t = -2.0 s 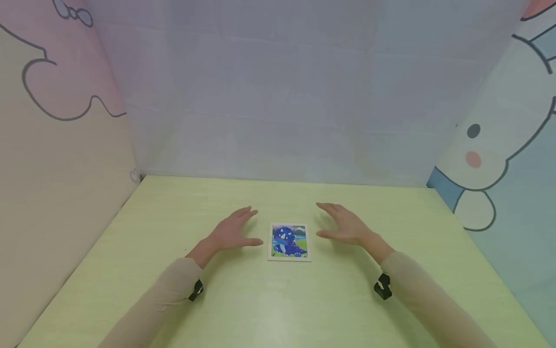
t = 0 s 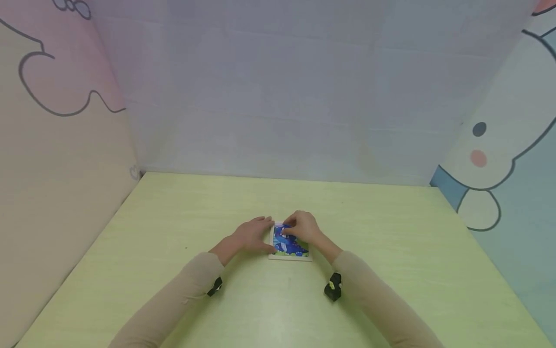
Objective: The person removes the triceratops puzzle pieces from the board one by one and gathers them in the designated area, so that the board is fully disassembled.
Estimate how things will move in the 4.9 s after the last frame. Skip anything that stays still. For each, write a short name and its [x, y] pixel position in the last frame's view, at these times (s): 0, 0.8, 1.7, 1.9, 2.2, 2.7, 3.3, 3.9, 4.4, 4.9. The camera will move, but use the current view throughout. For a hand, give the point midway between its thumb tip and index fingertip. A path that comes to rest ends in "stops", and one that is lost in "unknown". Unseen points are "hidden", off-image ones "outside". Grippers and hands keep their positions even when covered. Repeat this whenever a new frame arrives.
blue and lilac corner puzzle piece: [281, 230] [281, 230] [280, 230] [281, 229] [281, 228] [281, 226] [304, 221] [332, 222] stops
right hand: [281, 228] [280, 229] [279, 229] [280, 228] [280, 227] [280, 225] [305, 219] [333, 220] stops

